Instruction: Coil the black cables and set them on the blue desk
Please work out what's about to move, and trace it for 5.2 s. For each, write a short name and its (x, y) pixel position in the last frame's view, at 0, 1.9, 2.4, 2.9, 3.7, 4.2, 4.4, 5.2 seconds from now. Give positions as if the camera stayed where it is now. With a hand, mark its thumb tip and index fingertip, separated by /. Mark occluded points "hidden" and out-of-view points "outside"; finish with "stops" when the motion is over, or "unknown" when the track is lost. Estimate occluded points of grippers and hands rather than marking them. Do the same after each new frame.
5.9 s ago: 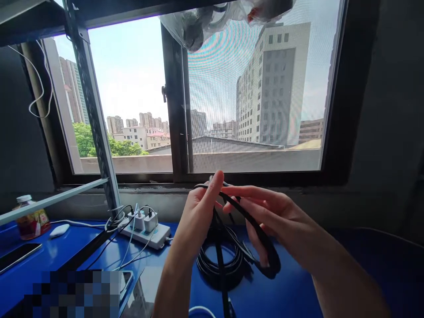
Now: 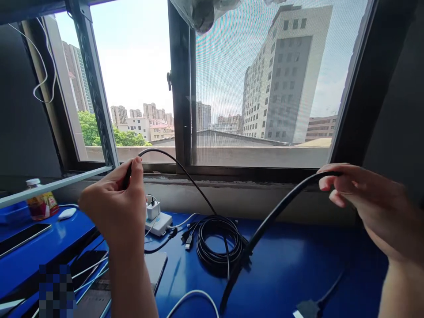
black cable: (229, 225) (268, 201) (259, 211) (273, 199) (259, 189) (308, 194) (316, 176) (271, 160)
left hand: (141, 160)/(138, 156) (217, 161)/(196, 181) (212, 171)/(194, 183) (214, 162)/(199, 178) (203, 152)/(191, 176) (241, 176)/(218, 180) (255, 186)/(234, 224) unknown
right hand: (320, 175)/(315, 175) (373, 161)/(383, 200) unknown

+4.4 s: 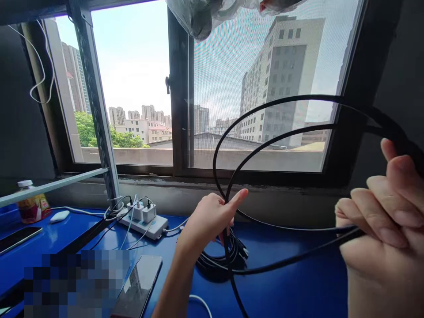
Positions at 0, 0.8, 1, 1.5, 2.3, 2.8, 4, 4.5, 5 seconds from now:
black cable: (305, 181) (264, 165) (248, 165) (229, 185) (227, 188) (235, 195) (247, 184) (244, 159) (228, 170)
right hand: (397, 152)/(380, 148) (308, 160)/(298, 155) (264, 169)/(262, 162) (245, 184)/(253, 172) (244, 179)/(250, 174) (248, 182)/(259, 202) (271, 172)/(277, 191) (249, 180)/(251, 205) (235, 181)/(252, 165)

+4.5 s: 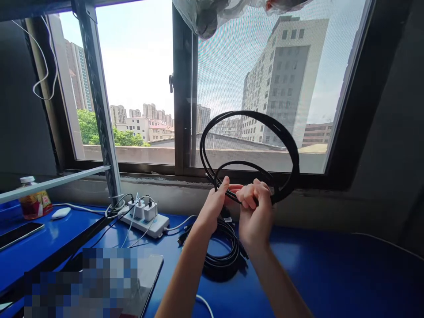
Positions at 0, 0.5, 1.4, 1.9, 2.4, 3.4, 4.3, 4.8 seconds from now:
black cable: (249, 159) (231, 170) (239, 206) (235, 213) (248, 212) (243, 202) (255, 203) (249, 207)
right hand: (254, 180)/(256, 205) (239, 180)/(256, 165) (232, 187)/(242, 174) (231, 184)/(235, 176) (246, 181)/(243, 176) (241, 179)/(239, 176) (254, 175)/(254, 176) (249, 185)/(248, 185)

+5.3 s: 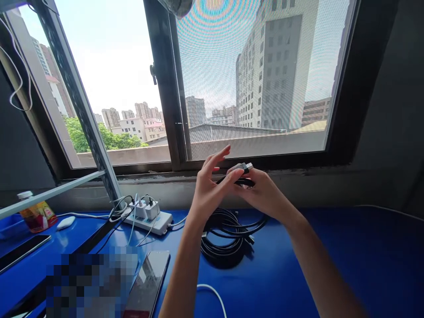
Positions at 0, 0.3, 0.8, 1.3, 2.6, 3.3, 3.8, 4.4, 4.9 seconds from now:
black cable: (238, 196) (239, 186) (229, 160) (229, 166) (228, 193) (239, 190) (239, 166) (232, 171) (233, 181)
left hand: (240, 173)/(234, 150) (233, 182)/(225, 192) (218, 163)/(207, 183) (208, 157)/(206, 174) (215, 155)/(220, 177) (240, 187)/(229, 188) (213, 158)/(206, 186) (211, 165)/(199, 184) (222, 168)/(201, 186)
right hand: (226, 181)/(227, 180) (229, 172)/(233, 170) (256, 154)/(262, 169) (243, 161)/(249, 166) (224, 179)/(220, 169) (231, 174)/(230, 170) (255, 150)/(256, 168) (242, 162)/(253, 146) (249, 159)/(245, 152)

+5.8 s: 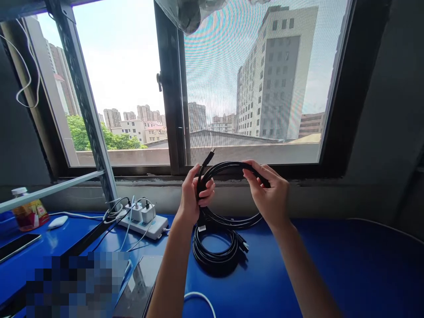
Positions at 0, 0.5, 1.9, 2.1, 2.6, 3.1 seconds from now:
black cable: (232, 192) (229, 195) (219, 235) (219, 237) (219, 231) (223, 237)
left hand: (200, 159)/(206, 188) (206, 169)/(211, 162) (209, 227)/(202, 220) (202, 223)/(201, 225) (197, 221)/(200, 216) (194, 224)/(196, 222)
right hand: (244, 168)/(239, 163) (237, 173)/(233, 167) (216, 217)/(217, 216) (215, 217)/(216, 216) (221, 210)/(221, 210) (227, 211)/(227, 212)

